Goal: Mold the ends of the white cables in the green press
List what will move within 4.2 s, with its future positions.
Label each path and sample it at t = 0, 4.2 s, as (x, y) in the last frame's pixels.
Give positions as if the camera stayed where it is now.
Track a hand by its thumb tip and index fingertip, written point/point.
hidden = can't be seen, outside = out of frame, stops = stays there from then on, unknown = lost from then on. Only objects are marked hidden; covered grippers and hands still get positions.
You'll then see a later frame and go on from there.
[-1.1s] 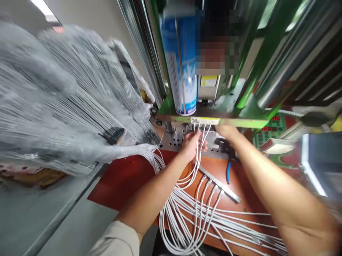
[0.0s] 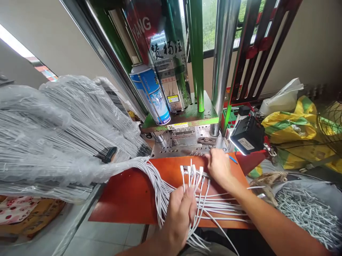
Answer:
metal jig bar: (202, 154) (208, 159)
bunch of four white cables: (190, 191) (152, 150)
left hand: (192, 180)/(196, 189) (152, 215)/(151, 189)
right hand: (210, 154)/(211, 158) (240, 220)/(228, 193)

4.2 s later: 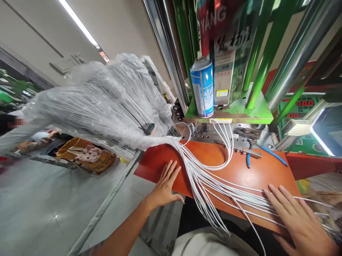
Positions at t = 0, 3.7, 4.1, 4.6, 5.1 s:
metal jig bar: (247, 152) (247, 152) (244, 150) (250, 167) (246, 165)
bunch of four white cables: hidden (254, 200) (233, 172) (233, 175) (232, 176)
left hand: (180, 186)/(181, 166) (274, 190)/(267, 208) (255, 168)/(248, 175) (253, 167)/(243, 176) (255, 169)/(249, 178)

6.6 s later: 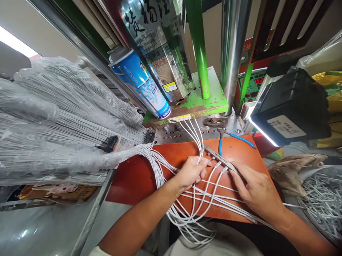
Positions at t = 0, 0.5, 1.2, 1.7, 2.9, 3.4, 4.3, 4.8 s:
metal jig bar: hidden hidden hidden hidden hidden hidden (205, 137) (199, 143)
metal jig bar: (221, 159) (221, 160) (221, 161) (223, 163) (212, 163) (208, 165) stops
bunch of four white cables: (197, 137) (197, 137) (197, 137) (197, 137) (197, 137) (197, 137) (188, 178) (195, 183)
bunch of four white cables: (206, 183) (207, 182) (208, 183) (208, 186) (206, 187) (210, 191) stops
left hand: (210, 159)/(211, 165) (212, 160)/(212, 165) (208, 157)/(207, 167) (213, 160)/(204, 168) (216, 173)/(211, 180) (192, 144)/(190, 143) (182, 173)/(195, 176) (183, 201)/(195, 210)
right hand: (233, 173)/(228, 166) (231, 174)/(227, 167) (233, 174)/(228, 167) (233, 177)/(226, 170) (228, 176)/(225, 173) (216, 152)/(212, 137) (215, 139)/(219, 143) (213, 149)/(209, 154)

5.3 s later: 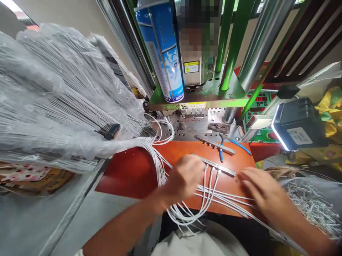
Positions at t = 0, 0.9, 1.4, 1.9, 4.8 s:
metal jig bar: (218, 167) (212, 136) hidden hidden hidden
bunch of four white cables: (206, 188) (208, 159) (197, 132) (199, 134) (197, 137)
left hand: (194, 165)/(195, 160) (213, 179)/(207, 174) (202, 126)/(198, 129) (195, 125)/(196, 117) (247, 240)/(228, 240)
right hand: (252, 181)/(246, 173) (225, 141)/(222, 140) unknown

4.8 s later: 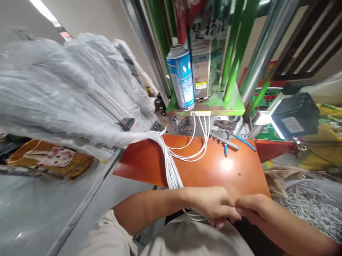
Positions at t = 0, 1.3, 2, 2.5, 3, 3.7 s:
metal jig bar: (224, 142) (223, 157) (226, 156) (223, 156) (226, 156) (226, 156)
bunch of four white cables: (206, 215) (209, 171) stops
left hand: (243, 217)/(226, 219) (229, 161)/(221, 167) (225, 157)/(220, 164) (228, 159)/(222, 165) (219, 153)/(214, 158) (213, 147)/(210, 153)
right hand: (239, 198)/(245, 212) (233, 169)/(230, 167) (234, 167)/(231, 163) (232, 169)/(229, 169) (234, 167)/(231, 162) (235, 167)/(232, 161)

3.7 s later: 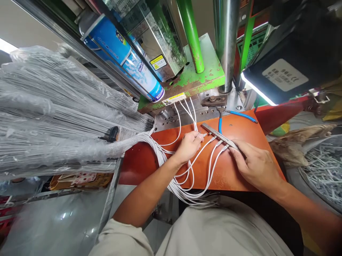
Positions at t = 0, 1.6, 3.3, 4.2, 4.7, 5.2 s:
metal jig bar: (221, 138) (215, 142) (208, 141) (211, 142) (215, 144) (215, 144)
bunch of four white cables: (188, 116) (188, 116) (178, 126) (181, 124) (181, 118) (177, 115)
left hand: (203, 133)/(203, 140) (227, 179)/(222, 178) (182, 108)/(188, 112) (184, 107)/(189, 111) (183, 105)/(189, 109) (173, 93)/(181, 99)
right hand: (232, 149)/(228, 143) (227, 152)/(227, 151) (224, 154)/(223, 147) (228, 150)/(223, 144) unknown

